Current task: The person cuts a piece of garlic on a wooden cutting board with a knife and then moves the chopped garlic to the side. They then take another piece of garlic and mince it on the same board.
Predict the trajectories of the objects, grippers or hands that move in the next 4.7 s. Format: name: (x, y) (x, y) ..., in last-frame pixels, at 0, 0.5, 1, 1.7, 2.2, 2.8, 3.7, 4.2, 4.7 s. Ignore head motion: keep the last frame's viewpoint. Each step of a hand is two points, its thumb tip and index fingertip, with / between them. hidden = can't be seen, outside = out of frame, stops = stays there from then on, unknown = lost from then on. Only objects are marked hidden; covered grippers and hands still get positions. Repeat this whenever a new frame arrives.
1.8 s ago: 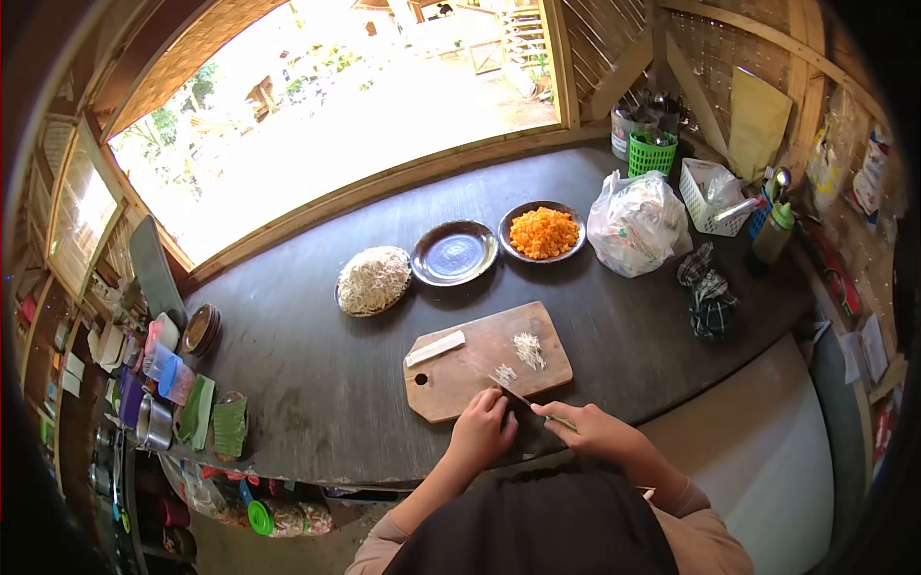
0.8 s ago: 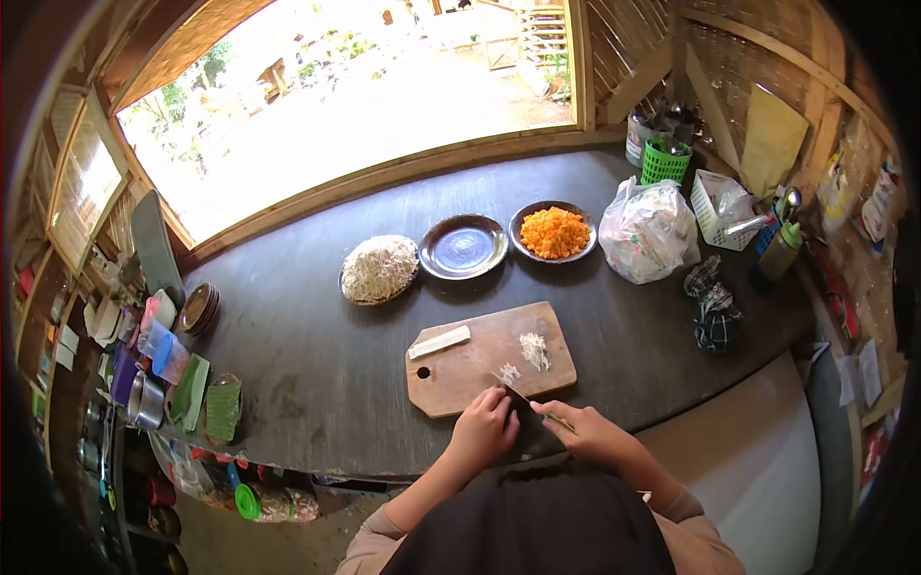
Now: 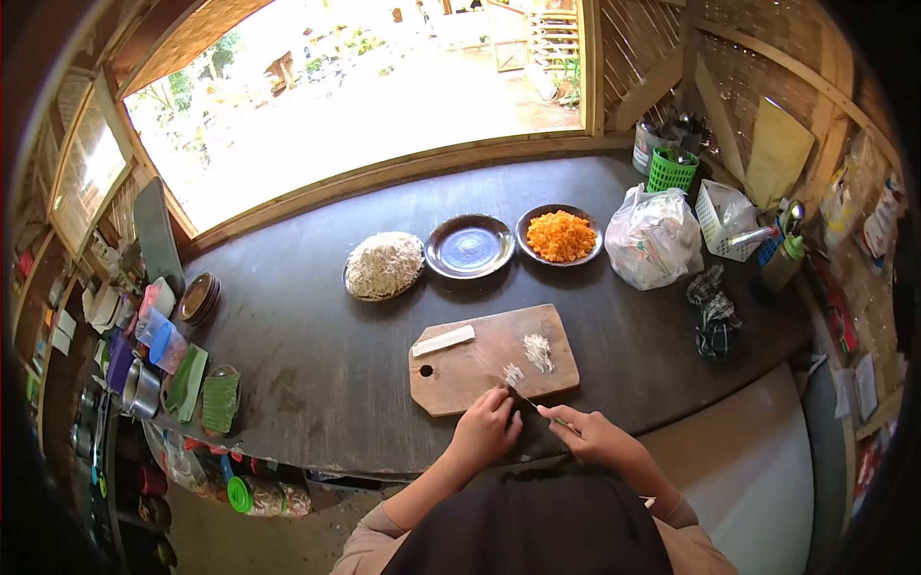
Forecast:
left hand: (518, 413)/(511, 396) (519, 413)/(511, 396) (518, 413)/(511, 396) (501, 396)/(503, 389) (509, 385)/(513, 379) (511, 388)/(516, 377) stops
right hand: (552, 423)/(541, 406) (551, 422)/(541, 405) (554, 422)/(541, 405) (553, 417)/(544, 390) stops

